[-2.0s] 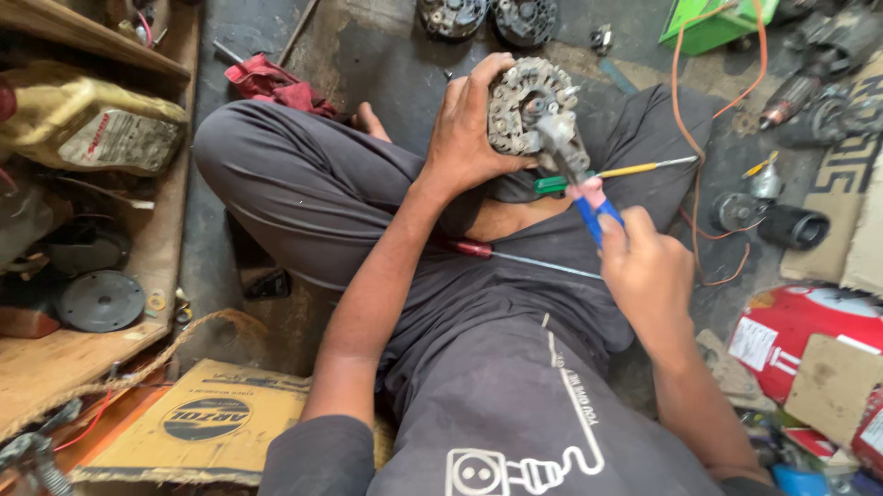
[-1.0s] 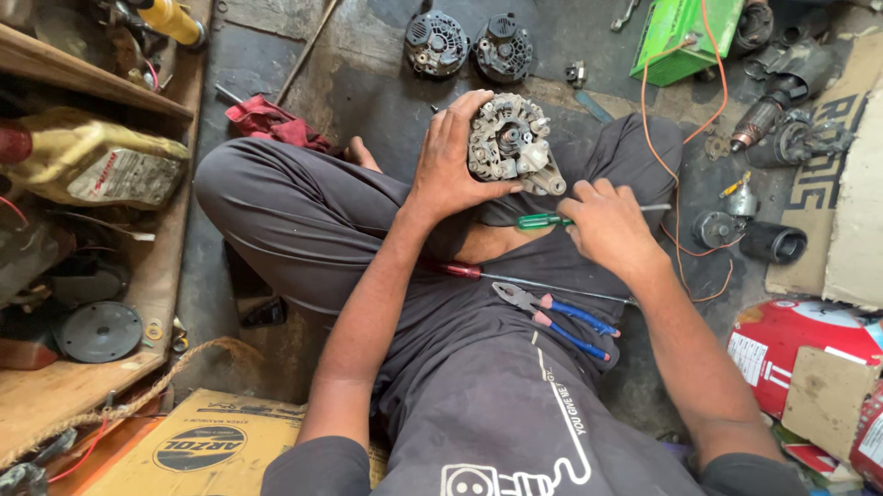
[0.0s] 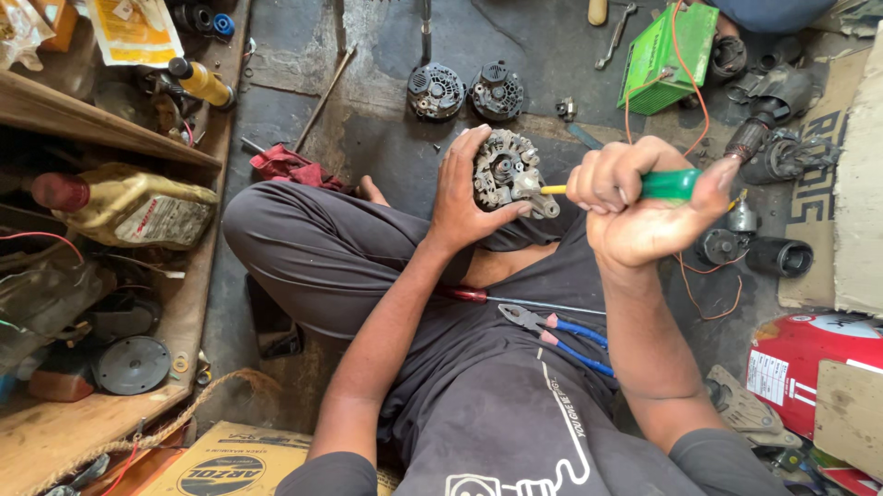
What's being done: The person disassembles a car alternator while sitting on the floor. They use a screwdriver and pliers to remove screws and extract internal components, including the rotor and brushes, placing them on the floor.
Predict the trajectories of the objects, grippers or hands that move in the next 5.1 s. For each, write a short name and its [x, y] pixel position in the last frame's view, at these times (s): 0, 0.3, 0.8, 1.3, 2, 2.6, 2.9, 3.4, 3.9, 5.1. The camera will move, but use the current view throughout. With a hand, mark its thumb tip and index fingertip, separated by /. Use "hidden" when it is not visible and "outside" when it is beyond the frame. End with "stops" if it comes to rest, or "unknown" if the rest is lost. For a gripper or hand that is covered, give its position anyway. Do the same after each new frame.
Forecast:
grey metal alternator: [509, 172] [508, 172] [509, 170] [516, 176] [514, 184] [511, 174] [502, 169] [515, 184] stops
green handled screwdriver with yellow shaft: [607, 187] [600, 188] [618, 190] [671, 245] [617, 240] [577, 273] [585, 259] [598, 258] [590, 265] [582, 267]
left hand: [526, 206]/[482, 129] [523, 201]/[482, 130] [519, 213]/[475, 120] [504, 209]/[497, 132] [513, 182]/[544, 155] [491, 205]/[531, 143] [486, 200]/[503, 118] [494, 220]/[534, 146] stops
right hand: [741, 172]/[632, 207] [722, 169]/[621, 205] [768, 169]/[650, 211] [755, 225]/[695, 226] [661, 239]/[643, 232] [588, 297]/[579, 274] [594, 274]/[587, 254] [611, 279]/[606, 254] [601, 284]/[596, 262] [584, 267]/[591, 299]

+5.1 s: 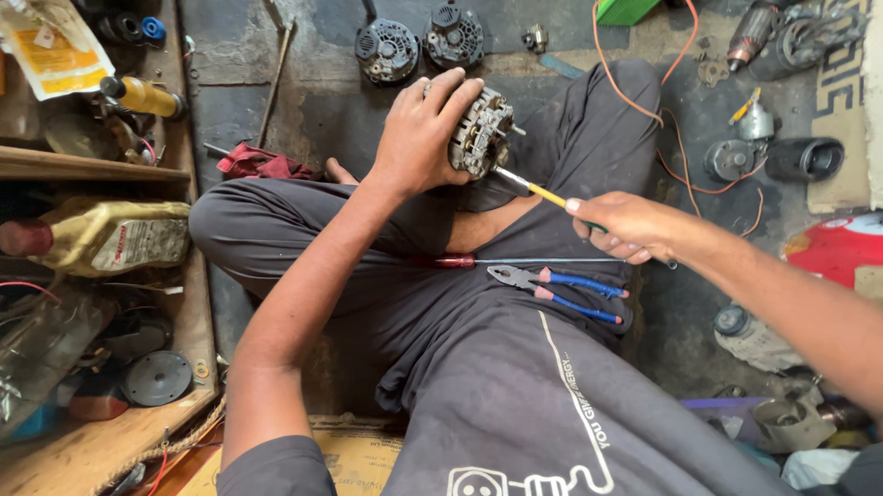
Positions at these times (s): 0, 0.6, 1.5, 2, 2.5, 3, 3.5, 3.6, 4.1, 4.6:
grey metal alternator: [476, 131] [474, 128] [471, 112] [470, 112] [472, 91] [477, 84] stops
green handled screwdriver with yellow shaft: [563, 204] [561, 196] [575, 158] [602, 105] [584, 76] [580, 63] [581, 64] [581, 64] [579, 62] [576, 56]
left hand: [463, 172]/[477, 80] [467, 170]/[472, 82] [469, 150]/[454, 63] [483, 149]/[442, 69] [487, 126]/[444, 49] [485, 123]/[451, 41] [484, 122]/[452, 38] [485, 121]/[453, 37] [485, 121]/[452, 36] [483, 116]/[458, 28]
right hand: [571, 203]/[585, 236] [566, 197]/[598, 232] [568, 165]/[609, 167] [638, 83]/[641, 70] [685, 35]/[658, 33] [688, 10]/[654, 22] [689, 13]/[653, 31] [692, 13]/[652, 29] [680, 5]/[648, 17] outside/[645, 14]

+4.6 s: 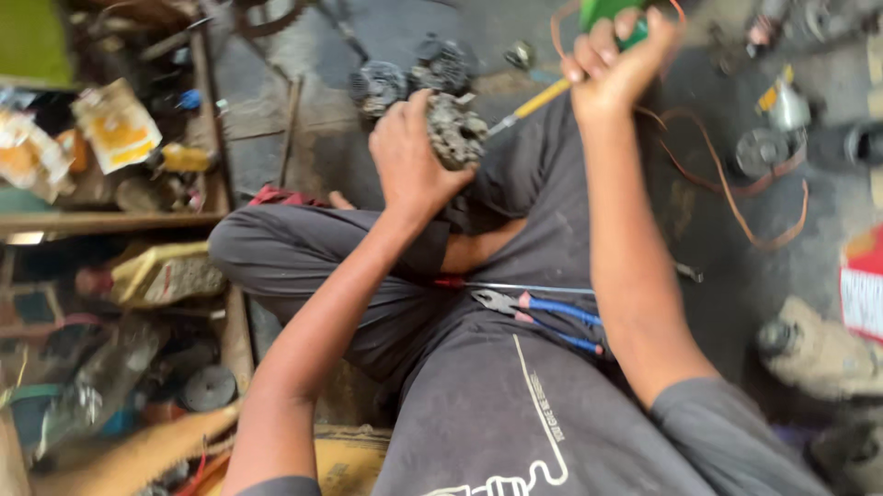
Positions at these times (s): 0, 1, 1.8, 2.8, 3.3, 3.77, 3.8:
grey metal alternator: [453, 132] [416, 143] [445, 141] [432, 165] stops
blue and pink handled pliers: [531, 311] [531, 311] hidden [524, 315] [552, 289] [589, 277] [591, 277]
green handled screwdriver with yellow shaft: [567, 83] [513, 143] [554, 274] [512, 292] [509, 272] [555, 207] [555, 207]
long red handled screwdriver: [521, 288] [521, 288] [521, 288] [554, 286] [572, 285] [587, 243] [582, 238]
left hand: [470, 159]/[429, 84] [458, 165]/[369, 114] [461, 190]/[405, 106] [469, 287]/[463, 282] [511, 310]/[516, 247] [534, 287]/[526, 239] [534, 287]/[528, 238]
right hand: [662, 2]/[631, 32] [469, 100]/[470, 98] [525, 310]/[524, 255] [544, 342]/[511, 282] [560, 307]/[536, 262] [601, 306]/[615, 287] [606, 312]/[616, 293]

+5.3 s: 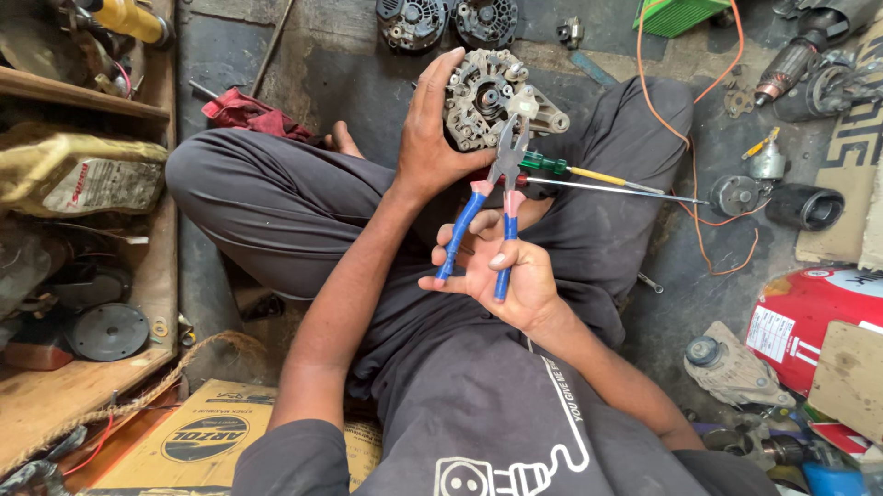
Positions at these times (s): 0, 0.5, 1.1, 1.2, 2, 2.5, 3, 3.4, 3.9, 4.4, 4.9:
blue and pink handled pliers: [495, 198] [498, 196] [496, 193] [497, 192] [502, 191] [492, 179] [523, 196] [488, 184] [538, 260] [541, 280] [541, 280]
green handled screwdriver with yellow shaft: [590, 175] [590, 175] [590, 175] [590, 175] [590, 175] [590, 175] [590, 175] [590, 175] [590, 175] [569, 164] [644, 129]
right hand: [496, 264]/[479, 226] [496, 249]/[472, 229] [484, 263]/[450, 234] [484, 270]/[453, 236] [497, 260]/[446, 227] [475, 245]/[437, 216] [540, 253]/[485, 244] [477, 248]/[437, 225] [562, 292]/[556, 260] [547, 165]/[552, 150] [656, 141]/[836, 82]

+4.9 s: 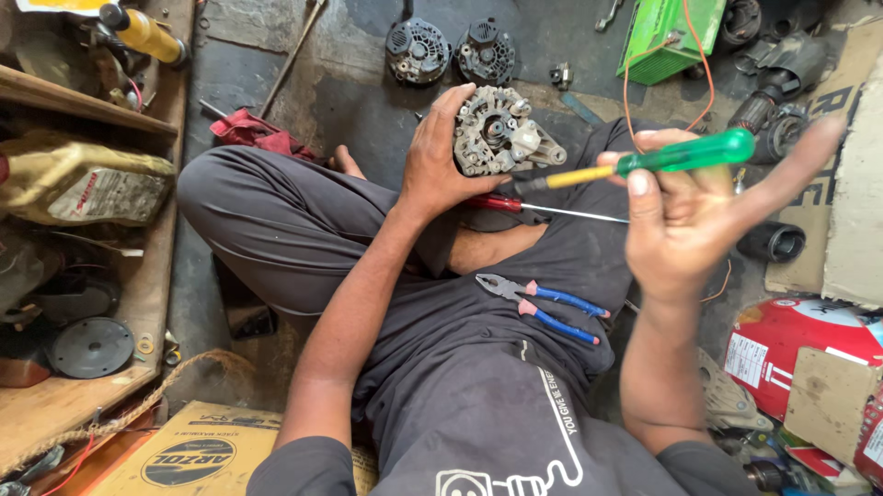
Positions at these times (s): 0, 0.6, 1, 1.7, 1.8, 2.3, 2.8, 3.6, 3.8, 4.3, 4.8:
green handled screwdriver with yellow shaft: [628, 167] [604, 160] [588, 134] [607, 134] [603, 140] [606, 125] [606, 122] [614, 124] [612, 119] [625, 120] [634, 127]
left hand: [505, 176]/[466, 84] [505, 178]/[465, 86] [504, 179]/[464, 85] [507, 180]/[467, 86] [507, 179]/[466, 86] [507, 180]/[468, 87] [507, 179]/[468, 86] [508, 179]/[468, 84] [507, 180]/[467, 85] [513, 177]/[461, 88] [530, 158]/[519, 130]
right hand: [640, 177]/[788, 135] [606, 162]/[725, 136] [607, 136]/[675, 93] [554, 118]/[568, 114] [558, 130]/[572, 111] [558, 131]/[572, 114] [553, 122]/[563, 112] [545, 121]/[550, 113] [554, 132]/[559, 101] [560, 131]/[559, 116] [556, 122]/[566, 106]

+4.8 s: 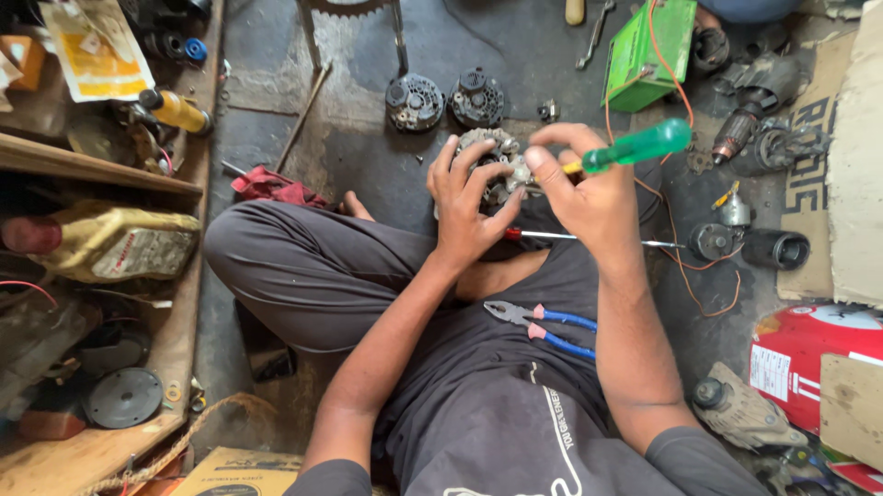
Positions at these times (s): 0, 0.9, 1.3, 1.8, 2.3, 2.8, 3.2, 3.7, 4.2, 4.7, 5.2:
green handled screwdriver with yellow shaft: [599, 160] [609, 154] [610, 168] [589, 147] [610, 166] [618, 174] [590, 250] [515, 291] stops
left hand: [519, 193]/[506, 169] [521, 190]/[503, 161] [519, 189]/[508, 162] [520, 188]/[507, 162] [521, 191]/[506, 166] [516, 191]/[511, 172] [507, 180]/[493, 171] [460, 162]/[454, 139] [476, 174]/[468, 136] [479, 175]/[467, 137] [495, 174]/[494, 148]
right hand: [535, 160]/[541, 147] [544, 163]/[544, 141] [544, 168]/[545, 148] [535, 177]/[537, 160] [541, 172]/[541, 160] [543, 162]/[549, 162] [542, 260]/[556, 274] [525, 198]/[541, 169] [507, 174]/[513, 161] [517, 172]/[528, 149] [526, 215]/[535, 212]

